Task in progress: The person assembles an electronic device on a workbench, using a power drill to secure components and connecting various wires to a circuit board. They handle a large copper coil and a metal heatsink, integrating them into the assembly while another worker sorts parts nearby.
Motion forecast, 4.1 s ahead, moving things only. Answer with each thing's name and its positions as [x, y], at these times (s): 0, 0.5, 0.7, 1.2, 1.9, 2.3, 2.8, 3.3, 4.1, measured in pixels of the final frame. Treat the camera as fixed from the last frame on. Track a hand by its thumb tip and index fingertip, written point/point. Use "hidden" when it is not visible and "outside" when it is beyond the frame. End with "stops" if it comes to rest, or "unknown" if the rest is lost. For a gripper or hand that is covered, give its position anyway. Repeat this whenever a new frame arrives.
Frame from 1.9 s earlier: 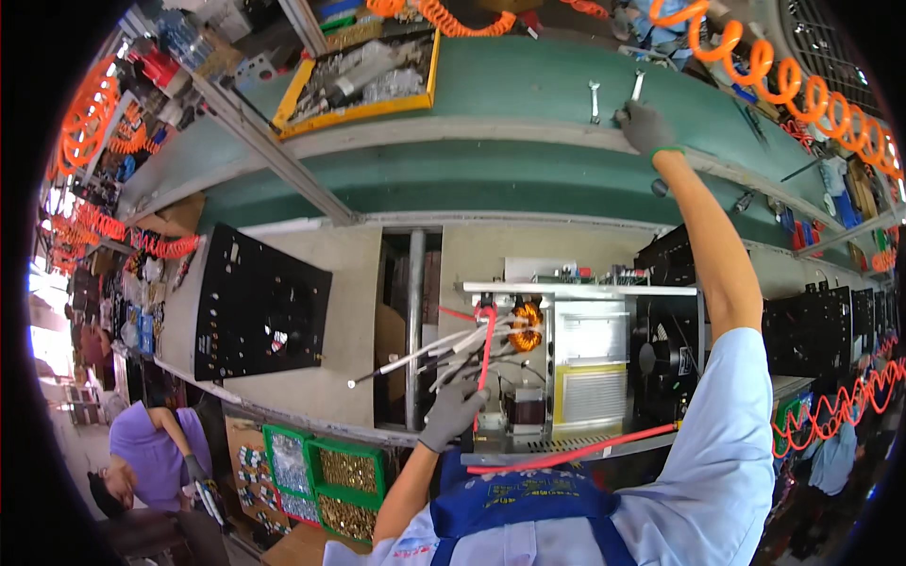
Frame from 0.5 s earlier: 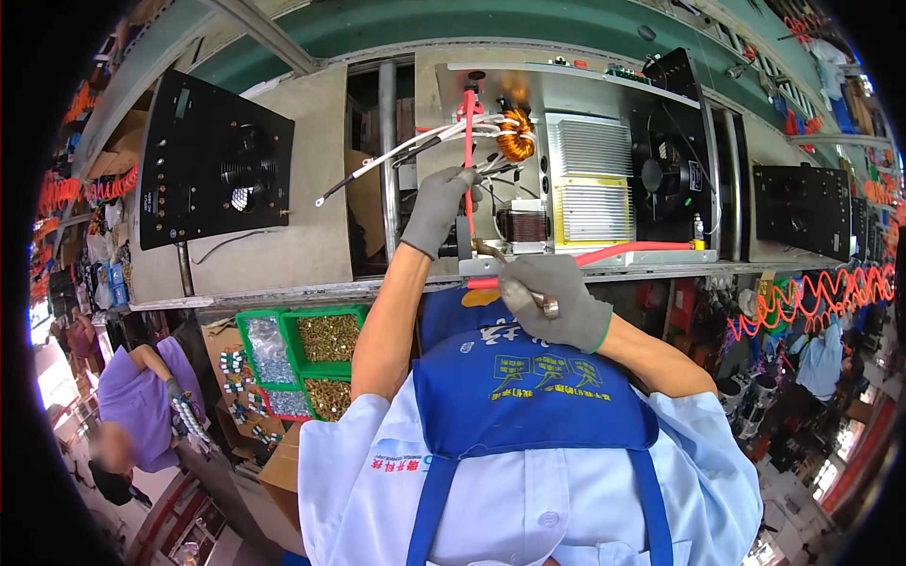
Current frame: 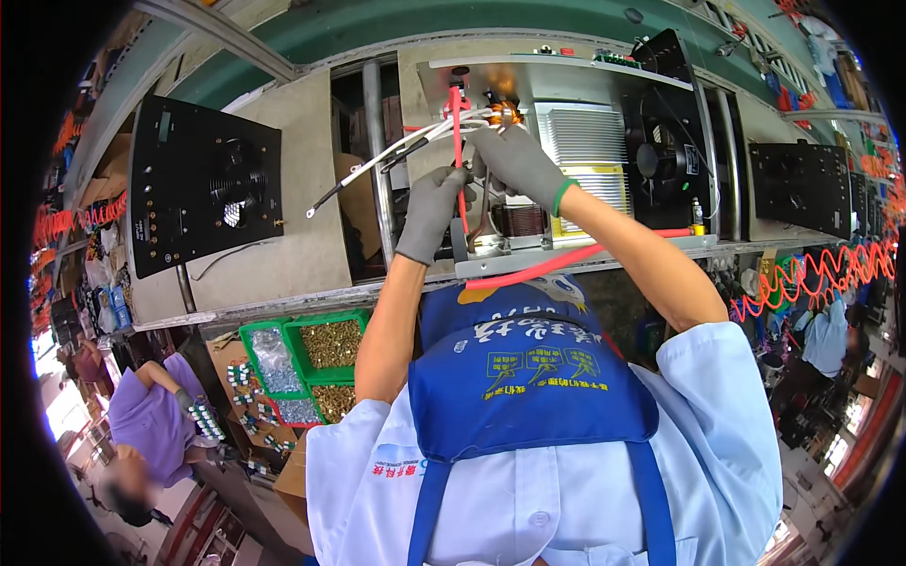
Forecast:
silver wrench: [488, 177] [502, 167] [509, 161] [526, 149] [511, 135] [521, 125] [520, 126] [559, 49] outside
short thin red cable: [459, 153] [463, 151] [466, 148] [465, 153] [468, 157] [469, 152] [479, 150] [507, 152] [502, 137]
left hand: [461, 173]/[470, 182] [464, 195]/[465, 207] [464, 191]/[467, 202] [464, 185]/[469, 198] [476, 214]/[475, 213] [480, 225]/[476, 218] [493, 225]/[488, 216] [521, 229]/[509, 220] [503, 185]/[497, 209]
right hand: [479, 131]/[487, 170] [470, 146]/[476, 164] [472, 159]/[472, 160] [492, 136]/[489, 161] [494, 112]/[485, 135] [506, 119]/[503, 135] [505, 120]/[514, 138] [515, 143]/[526, 157] outside

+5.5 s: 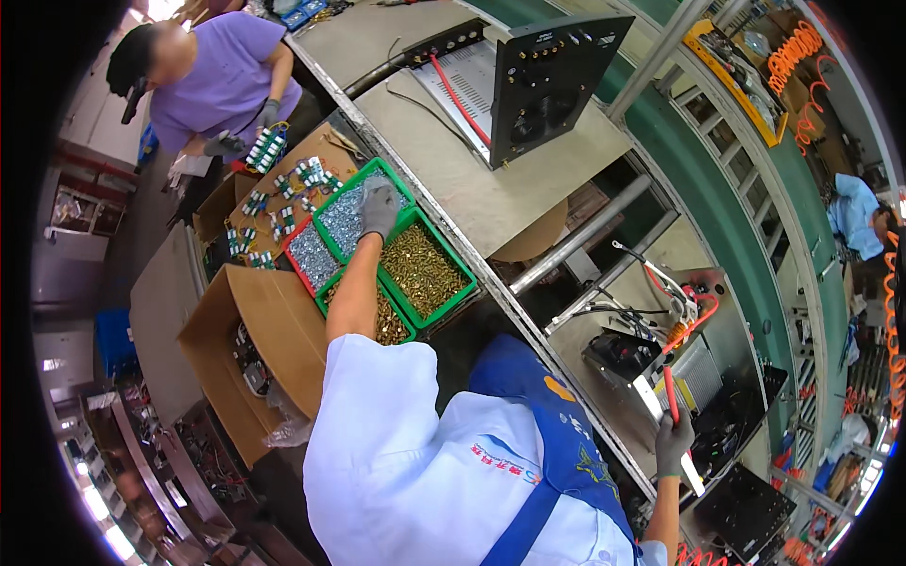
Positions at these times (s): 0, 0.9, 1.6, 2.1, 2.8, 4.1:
long thick red cable: [672, 403] [672, 400] [699, 413] [694, 410] [710, 441] [687, 435]
short thin red cable: [697, 323] [697, 323] [687, 322] [687, 323] [681, 319] [655, 333]
left hand: [390, 196]/[389, 192] [387, 195]/[378, 197] [684, 374]/[684, 351] [683, 374]/[684, 354] [683, 370]/[685, 355] [653, 345]/[658, 340]
right hand: [672, 415]/[677, 407] [669, 407]/[672, 403] [694, 404]/[687, 392] [688, 404]/[678, 395] [690, 378]/[674, 382] [641, 381]/[624, 392]

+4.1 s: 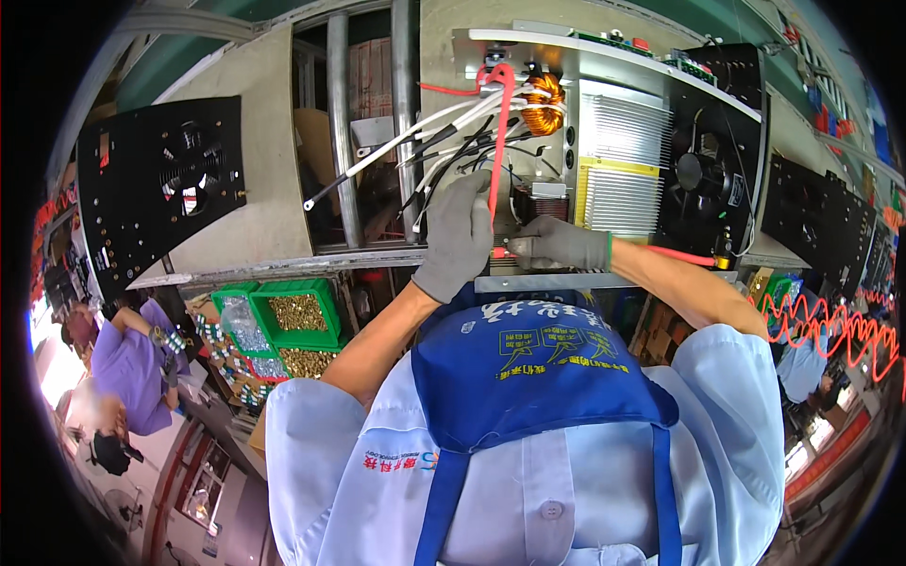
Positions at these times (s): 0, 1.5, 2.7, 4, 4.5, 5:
long thick red cable: [644, 250] [583, 196] [611, 206] [610, 210] [614, 211] [630, 214]
short thin red cable: [500, 149] [441, 111] [476, 175] [485, 183] [486, 185] [502, 132]
pneumatic drill with orange coiled hose: hidden [690, 271] [639, 389] [541, 407] [535, 399] [569, 310]
left hand: [479, 201]/[487, 181] [456, 233]/[463, 215] [487, 226]/[487, 216] [489, 239]/[486, 230] [499, 243]/[494, 231] [517, 235]/[544, 244]
right hand: [510, 246]/[513, 261] [681, 275]/[687, 271] [583, 354]/[619, 350] [509, 342]/[520, 350] [499, 330]/[512, 329] [498, 280]/[512, 260]

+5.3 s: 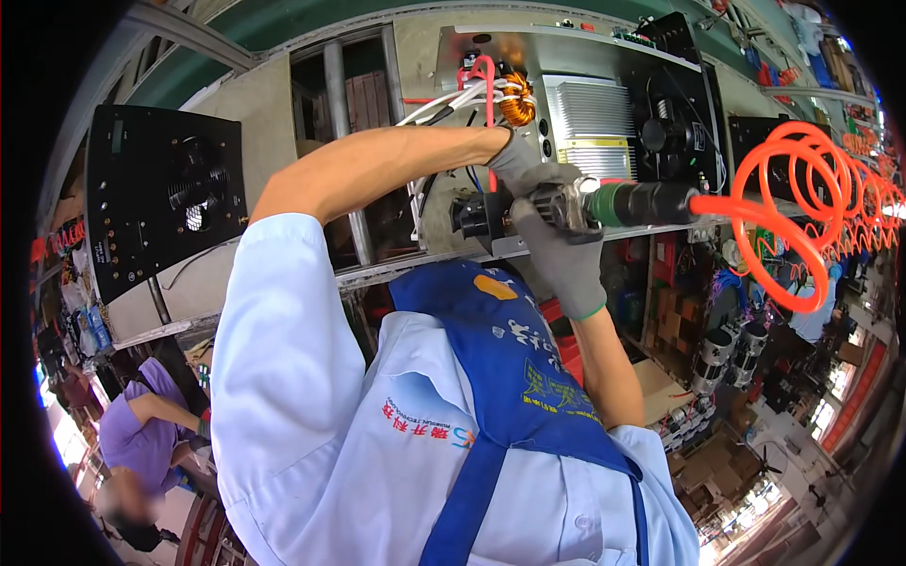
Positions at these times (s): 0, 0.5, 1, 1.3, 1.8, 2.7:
short thin red cable: [490, 113] [487, 113] [500, 116] [508, 118] [521, 121] hidden
pneumatic drill with orange coiled hose: [595, 205] [592, 196] [515, 170] [503, 158] [685, 240] [671, 242]
left hand: [521, 202]/[565, 196] [537, 204]/[570, 185] [530, 198]/[552, 176] [529, 193]/[540, 172] [590, 217]/[586, 198] [558, 197]/[552, 179]
right hand: [518, 208]/[526, 186] [515, 201]/[520, 187] [488, 201]/[513, 147] [501, 202]/[508, 180] [668, 256]/[669, 253] [660, 254]/[659, 252]

